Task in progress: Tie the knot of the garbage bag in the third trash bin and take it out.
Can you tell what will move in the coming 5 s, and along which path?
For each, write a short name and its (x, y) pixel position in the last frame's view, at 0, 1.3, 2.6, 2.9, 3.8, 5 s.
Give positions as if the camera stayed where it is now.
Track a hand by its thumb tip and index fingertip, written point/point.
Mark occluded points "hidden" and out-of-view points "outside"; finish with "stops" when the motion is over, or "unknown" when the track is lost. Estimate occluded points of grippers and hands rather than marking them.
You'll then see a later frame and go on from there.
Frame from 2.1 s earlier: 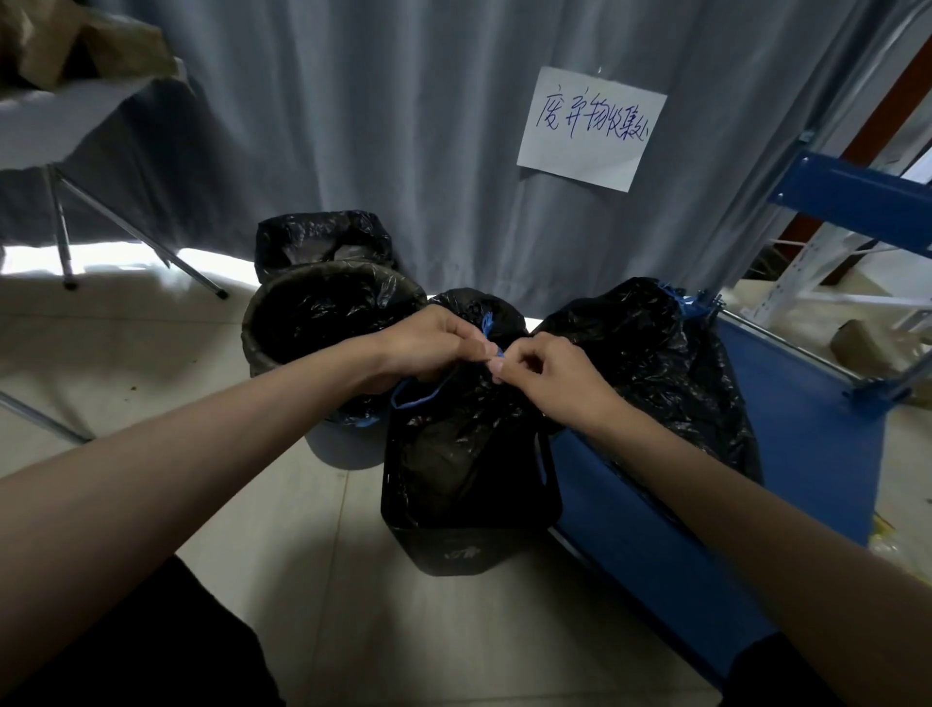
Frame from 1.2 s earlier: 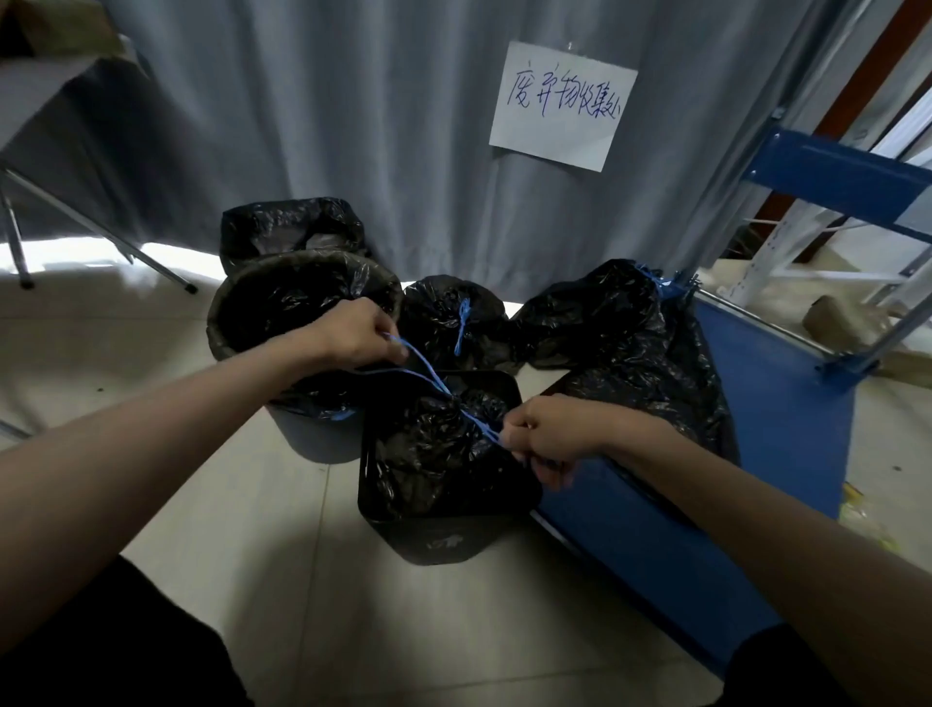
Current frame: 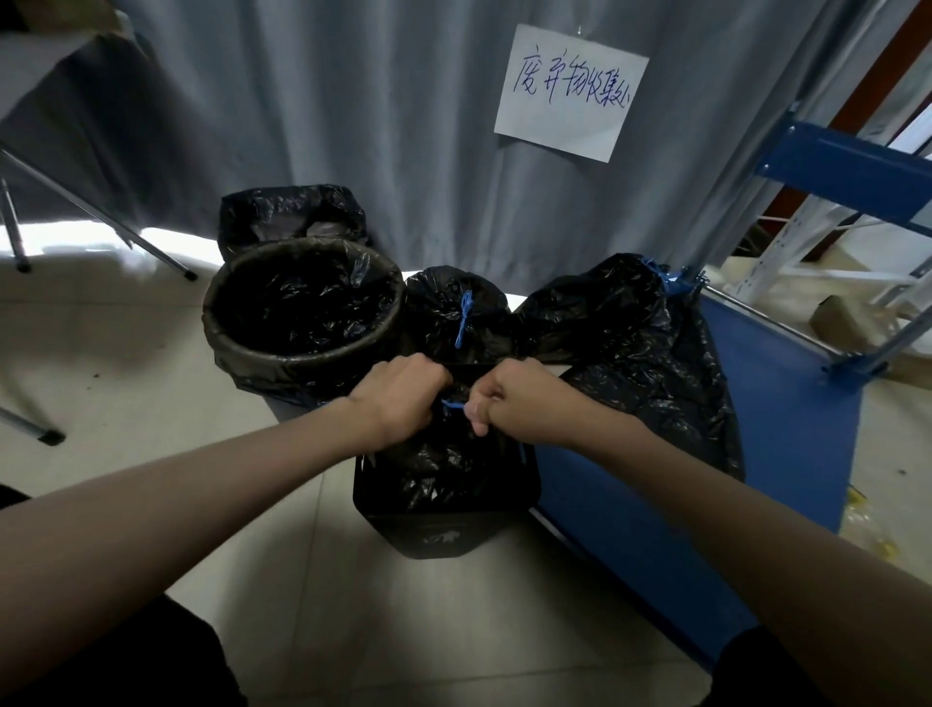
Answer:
filled black garbage bag with blue drawstring: (449, 458) (434, 429) (437, 427) (437, 430) (446, 438) (458, 449)
left hand: (424, 397)/(441, 385) (457, 281)/(441, 305) (392, 334)/(368, 380) (458, 346)/(448, 309) (493, 405)/(494, 389) (504, 385)/(494, 375)
right hand: (468, 404)/(480, 434) (453, 367)/(442, 359) (496, 322)/(476, 326) (477, 342)/(464, 343) (490, 349)/(472, 357) (501, 361)/(498, 379)

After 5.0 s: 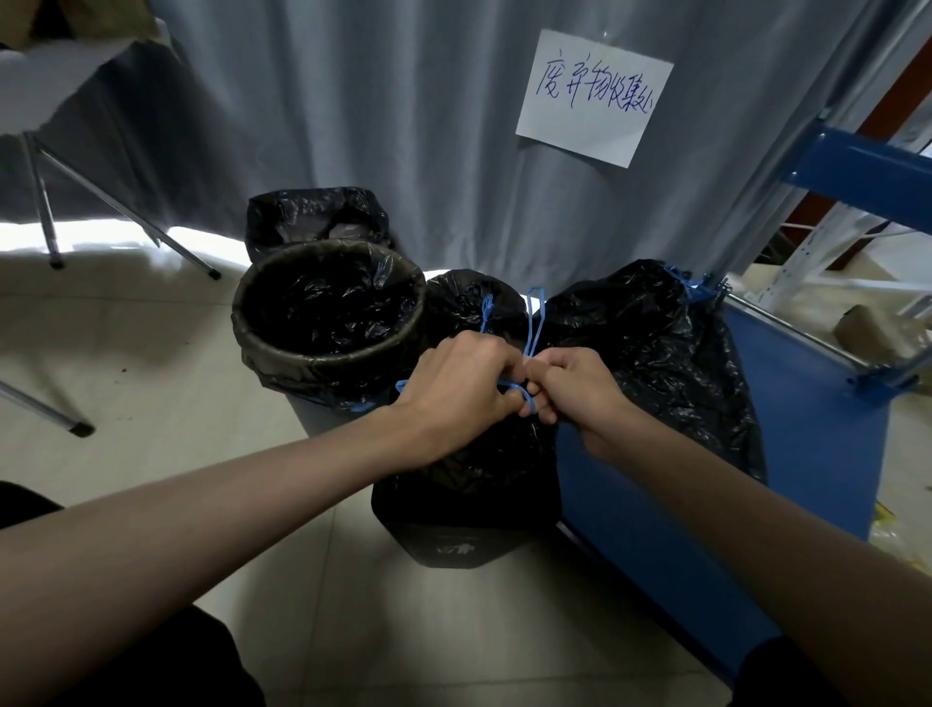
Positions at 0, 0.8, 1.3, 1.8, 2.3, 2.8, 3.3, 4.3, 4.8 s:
filled black garbage bag with blue drawstring: (481, 452) (457, 439) (454, 435) (452, 439) (459, 442) stops
left hand: (529, 390)/(518, 379) (492, 364)/(486, 365) (488, 363)/(489, 366) (462, 352)/(460, 355) (496, 392)/(475, 361) (505, 402)/(475, 373) (506, 326)/(482, 327) (505, 384)/(498, 364) (513, 384)/(496, 368)
right hand: (525, 366)/(521, 383) (480, 386)/(499, 382) (495, 377)/(510, 383) (491, 404)/(493, 412) (500, 391)/(506, 401) (506, 355)/(497, 345) (479, 364)/(482, 372) (506, 360)/(508, 363) (521, 339)/(507, 354)

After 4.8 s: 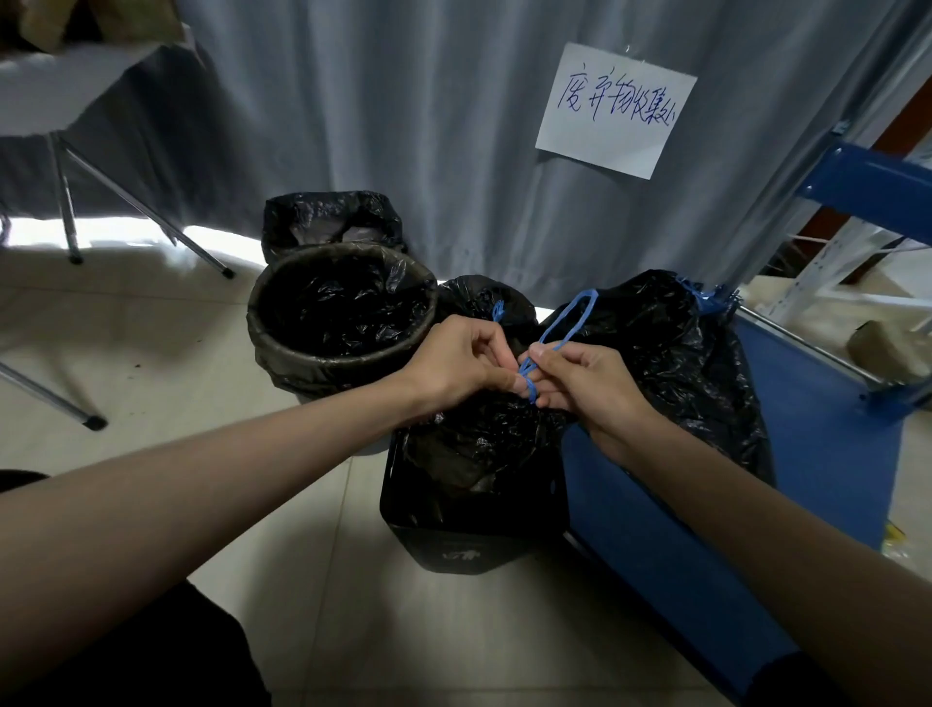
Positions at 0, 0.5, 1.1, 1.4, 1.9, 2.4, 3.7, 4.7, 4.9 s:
filled black garbage bag with blue drawstring: (475, 448) (482, 451) (483, 459) (476, 450) (471, 447) (469, 448) (467, 448) (478, 466) (478, 464)
left hand: (525, 392)/(509, 375) (521, 378)/(526, 363) (530, 382)/(539, 383) (507, 385)/(512, 386) (487, 383)/(491, 390) (493, 383)/(504, 390) (478, 359)/(491, 343) (469, 454)/(471, 441) (474, 427)/(472, 427)
right hand: (533, 347)/(519, 362) (530, 360)/(515, 366) (529, 368)/(530, 384) (523, 361)/(530, 347) (510, 395)/(505, 387) (510, 391)/(512, 384) (507, 415)/(518, 416) (518, 445)/(514, 429) (521, 435)/(499, 423)

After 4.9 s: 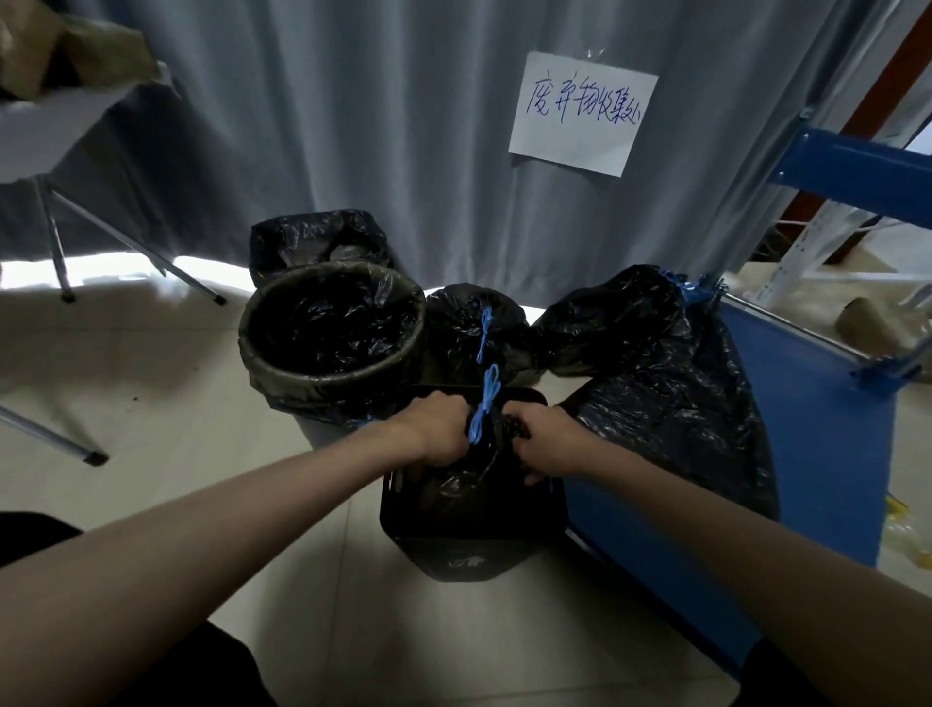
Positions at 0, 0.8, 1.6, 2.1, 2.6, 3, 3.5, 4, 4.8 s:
filled black garbage bag with blue drawstring: (475, 469) (494, 452) (479, 428) (481, 402) (468, 467) (485, 480) (479, 471) (476, 477) (455, 409)
black rectangular trash bin: (473, 501) (473, 501) (455, 494) (459, 472) (451, 530) (482, 525) (470, 512) (457, 520) (451, 525)
left hand: (468, 433)/(467, 432) (491, 482)/(463, 406) (458, 360)/(464, 356) (441, 333)/(461, 313) (477, 417)/(490, 405) (490, 413)/(501, 396) (491, 404)/(500, 395) (488, 418)/(505, 413) (434, 277)/(445, 264)
right hand: (516, 437)/(493, 426) (551, 414)/(534, 380) (520, 385)/(511, 358) (553, 340)/(541, 311) (520, 401)/(518, 402) (559, 454)/(554, 442) (577, 477)/(580, 464) (556, 471)/(546, 456) (561, 481)/(551, 463)

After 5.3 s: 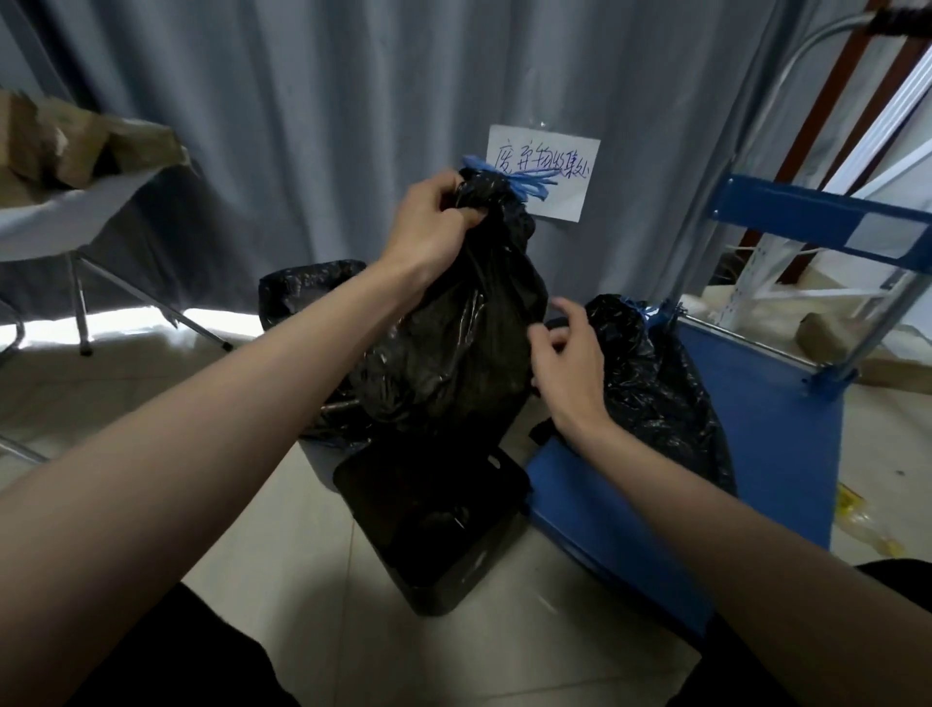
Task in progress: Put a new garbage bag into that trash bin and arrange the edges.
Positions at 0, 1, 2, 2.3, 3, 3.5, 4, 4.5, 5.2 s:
filled black garbage bag with blue drawstring: (454, 328) (533, 414) (536, 397) stops
empty black garbage bag: (663, 411) (663, 411) (682, 450) (686, 396) (447, 377) (450, 412) (432, 483) (454, 500) (450, 491)
left hand: (478, 216)/(485, 203) (543, 399)/(536, 385) (626, 447)/(629, 442) (634, 346)/(638, 355) (401, 284)/(400, 282) (408, 343)/(407, 284) (413, 514)/(416, 507) (427, 469)/(427, 448) (433, 444)/(408, 454)
right hand: (530, 324)/(545, 299) (556, 402)/(546, 400) (648, 424)/(665, 438) (677, 342)/(663, 353) (482, 336)/(470, 352) (460, 370)/(451, 380) (457, 463)/(463, 468) (429, 472)/(448, 465) (437, 457)/(457, 441)

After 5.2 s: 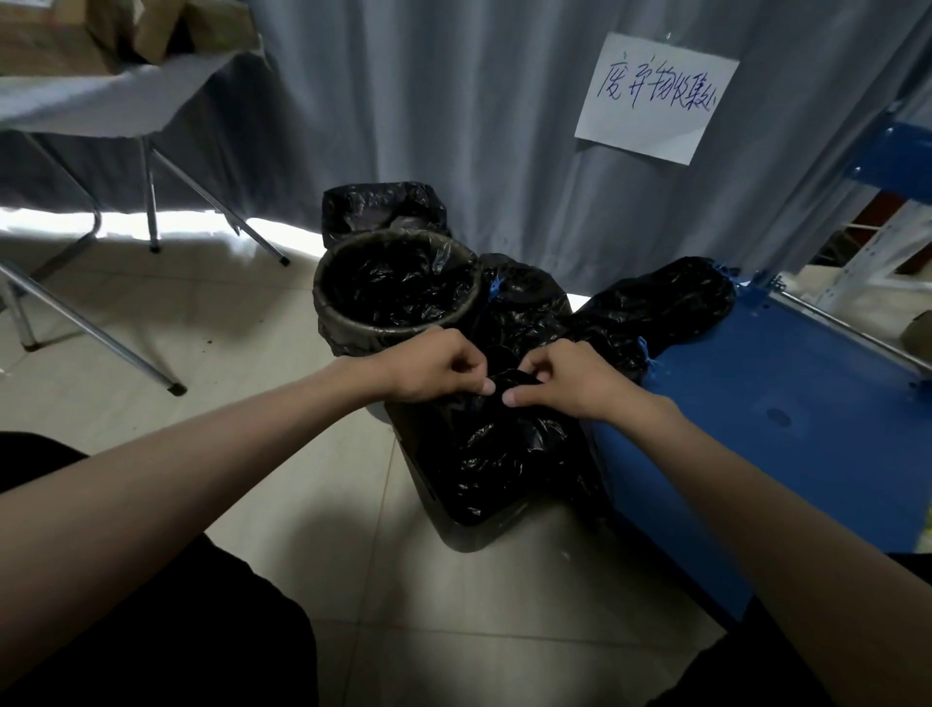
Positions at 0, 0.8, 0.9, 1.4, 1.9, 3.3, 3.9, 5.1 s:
empty black garbage bag: (510, 437) (523, 428) (523, 428) (500, 435) (506, 441) (507, 423) (507, 423) (482, 425)
left hand: (495, 386)/(468, 392) (481, 376)/(493, 355) (488, 375)/(495, 362) (492, 372)/(453, 383) (499, 387)/(497, 368) (493, 359)/(488, 345) (507, 460)/(483, 455) (415, 490)/(420, 487)
right hand: (497, 400)/(521, 387) (512, 366)/(524, 372) (519, 359)/(518, 359) (550, 359)/(555, 364) (567, 363)/(567, 374) (570, 390)/(574, 401) (600, 457)/(581, 454) (504, 475)/(507, 481)

